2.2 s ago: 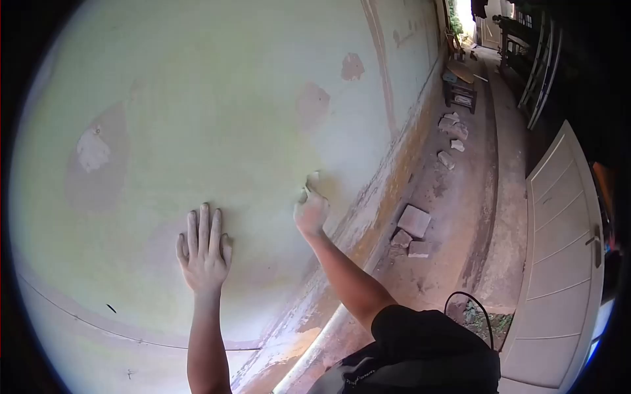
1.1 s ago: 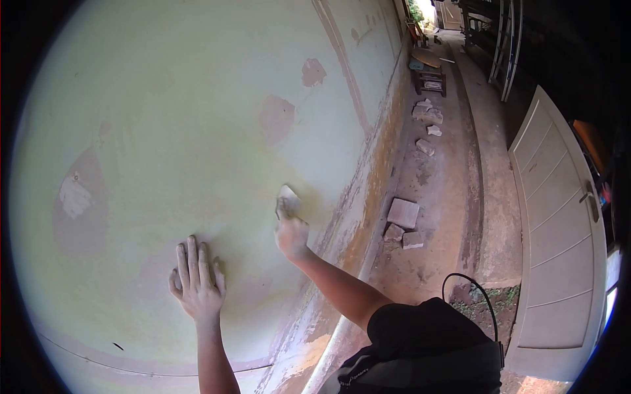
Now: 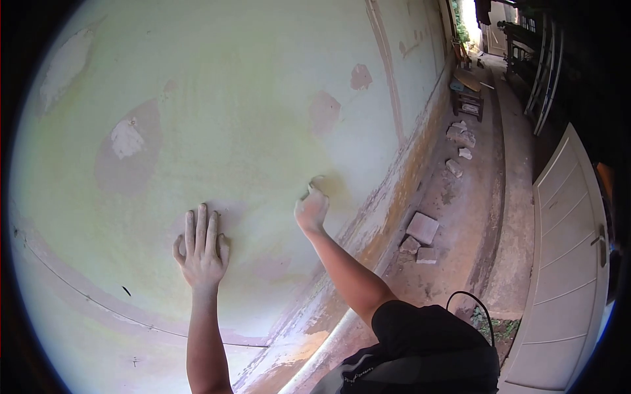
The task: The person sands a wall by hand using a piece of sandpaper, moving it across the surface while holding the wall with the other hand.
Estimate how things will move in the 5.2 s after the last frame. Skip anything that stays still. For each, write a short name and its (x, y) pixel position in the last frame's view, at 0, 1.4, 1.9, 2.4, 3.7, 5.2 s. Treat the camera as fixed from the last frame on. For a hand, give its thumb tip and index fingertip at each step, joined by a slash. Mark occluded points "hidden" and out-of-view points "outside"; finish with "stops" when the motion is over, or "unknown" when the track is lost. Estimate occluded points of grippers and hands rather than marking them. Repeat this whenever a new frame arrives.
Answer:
piece of sandpaper: (317, 185) (338, 176) (343, 181) (309, 116) (290, 77) (268, 54)
left hand: (216, 235)/(210, 211) (233, 223)/(223, 202) (235, 222)/(224, 201) (236, 223)/(226, 203) (236, 227)/(227, 205) (237, 226)/(233, 204)
right hand: (306, 196)/(307, 187) (332, 185)/(328, 179) (331, 183)/(330, 180) (303, 135)/(300, 126) (280, 95)/(281, 90) (255, 78)/(259, 60)

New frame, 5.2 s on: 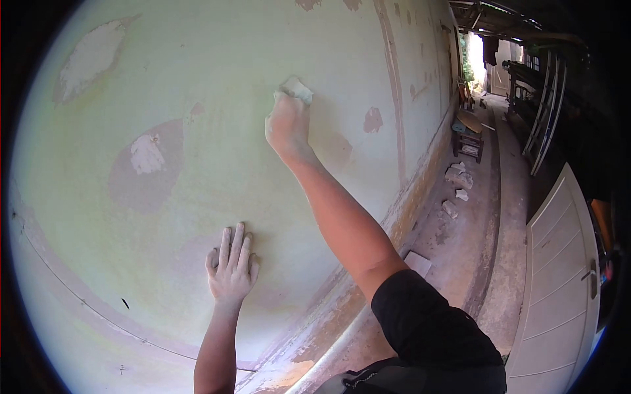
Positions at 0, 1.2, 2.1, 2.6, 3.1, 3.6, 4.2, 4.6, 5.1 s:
piece of sandpaper: (294, 92) (324, 178) (281, 112) (264, 99) (277, 107) (257, 28) (248, 19) (287, 127) (257, 47)
left hand: (245, 256)/(244, 235) (187, 204)/(175, 169) (189, 207)/(177, 174) (190, 207)/(178, 176) (217, 155)/(203, 127) (219, 155)/(206, 127) (222, 156)/(207, 131) (222, 156)/(211, 134) (224, 157)/(213, 138)
right hand: (279, 113)/(284, 96) (308, 186)/(311, 176) (270, 135)/(264, 115) (261, 122)/(261, 94) (289, 129)/(279, 101) (258, 55)/(257, 34) (251, 46)/(248, 24) (290, 142)/(286, 121) (258, 68)/(257, 51)

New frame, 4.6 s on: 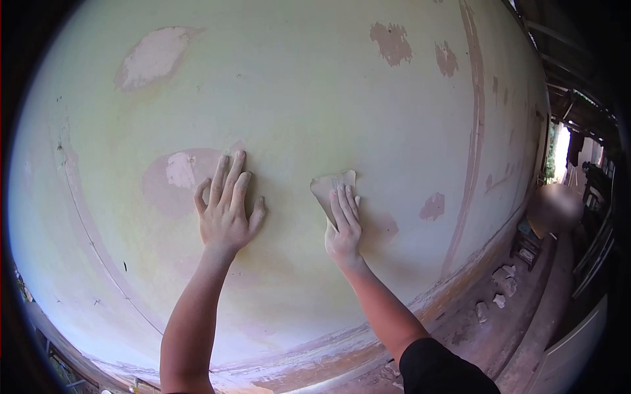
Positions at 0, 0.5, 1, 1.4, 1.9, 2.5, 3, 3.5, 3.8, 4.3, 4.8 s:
piece of sandpaper: (332, 190) (321, 96) (320, 62) (342, 232) (327, 87) (324, 70) (346, 242) (336, 162) (346, 218) (337, 182) (328, 73)
left hand: (252, 199)/(245, 175) (254, 199)/(247, 180) (254, 201)/(247, 182) (256, 201)/(248, 183) (256, 204)/(250, 186) (257, 204)/(252, 187) (257, 202)/(252, 186) (258, 203)/(254, 188) (263, 204)/(255, 187) (261, 204)/(255, 190) (259, 207)/(254, 193)
right hand: (331, 207)/(332, 185) (315, 120)/(321, 101) (312, 88)/(319, 69) (341, 240)/(341, 222) (319, 111)/(325, 95) (314, 94)/(325, 77) (339, 246)/(343, 234) (332, 184)/(336, 165) (341, 228)/(345, 214) (333, 213)/(335, 195) (317, 106)/(326, 81)

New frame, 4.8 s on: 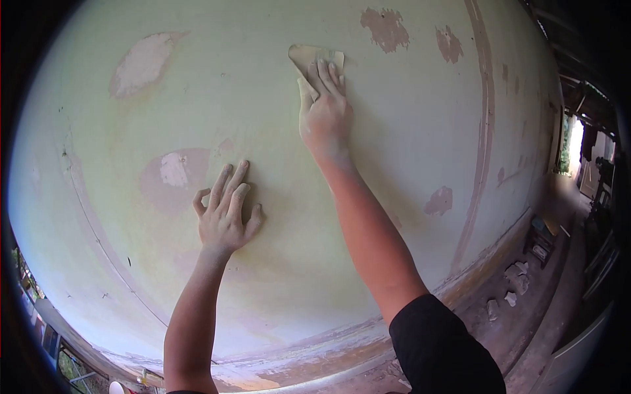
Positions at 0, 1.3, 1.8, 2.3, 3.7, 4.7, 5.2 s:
piece of sandpaper: (314, 64) (336, 225) (322, 244) (298, 98) (280, 137) (273, 134) (258, 131)
left hand: (251, 203)/(244, 190) (257, 229)/(250, 218) (233, 238)/(226, 214) (233, 236)/(223, 214) (237, 239)/(225, 222) (236, 242)/(226, 226) (234, 240)/(224, 228)
right hand: (305, 98)/(313, 72) (322, 241)/(331, 223) (317, 255)/(318, 239) (288, 132)/(296, 113) (273, 164)/(281, 146) (262, 166)/(269, 140) (252, 164)/(255, 138)

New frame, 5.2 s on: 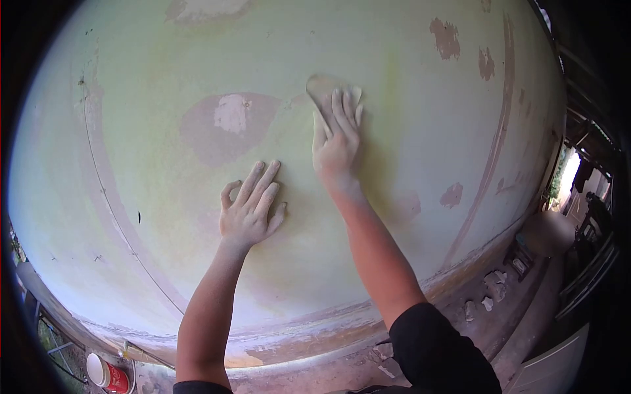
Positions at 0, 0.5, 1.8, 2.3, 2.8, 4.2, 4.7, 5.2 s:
piece of sandpaper: (331, 96) (327, 213) (350, 121) (368, 38) (346, 149) (340, 135) (314, 94) (362, 107)
left hand: (278, 200)/(271, 187) (276, 201)/(269, 189) (278, 194)/(279, 158) (286, 157)/(290, 113) (286, 161)/(291, 118) (257, 129)/(263, 82) (262, 132)/(269, 81) (339, 133)/(360, 100)
right hand: (317, 126)/(326, 101) (323, 228)/(325, 206) (347, 149)/(350, 121) (359, 62)/(367, 46) (353, 168)/(348, 144) (347, 156)/(344, 132) (320, 117)/(324, 90) (371, 127)/(371, 95)

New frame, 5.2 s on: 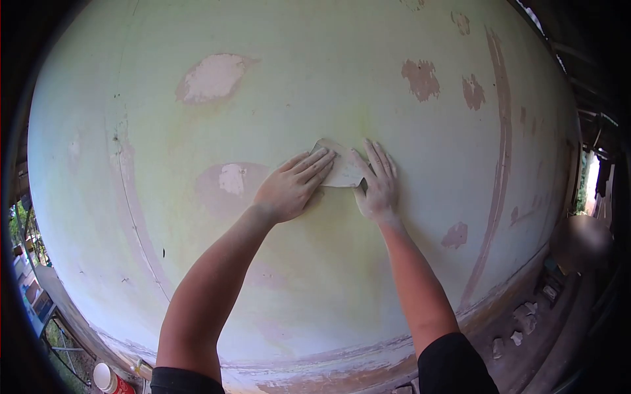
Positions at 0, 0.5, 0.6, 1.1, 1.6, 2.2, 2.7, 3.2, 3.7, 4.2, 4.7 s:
piece of sandpaper: (339, 165) (279, 147) (265, 153) (292, 176) (306, 126) (309, 140) (310, 119) (315, 113) (320, 200) (323, 212) (327, 174)
left hand: (319, 191)/(333, 160) (268, 160)/(291, 131) (263, 168)/(278, 137) (281, 186)/(298, 157) (297, 149)/(310, 118) (304, 159)/(314, 128) (305, 141)/(316, 109) (308, 137)/(321, 105) (314, 210)/(319, 181) (317, 222)/(325, 193) (321, 191)/(328, 160)
right hand: (354, 181)/(347, 153) (363, 171)/(379, 144) (363, 170)/(379, 144) (363, 171)/(377, 145) (363, 172)/(377, 145) (365, 172)/(377, 148) (366, 173)/(377, 149) (367, 175)/(378, 152) (367, 177)/(378, 153) stops

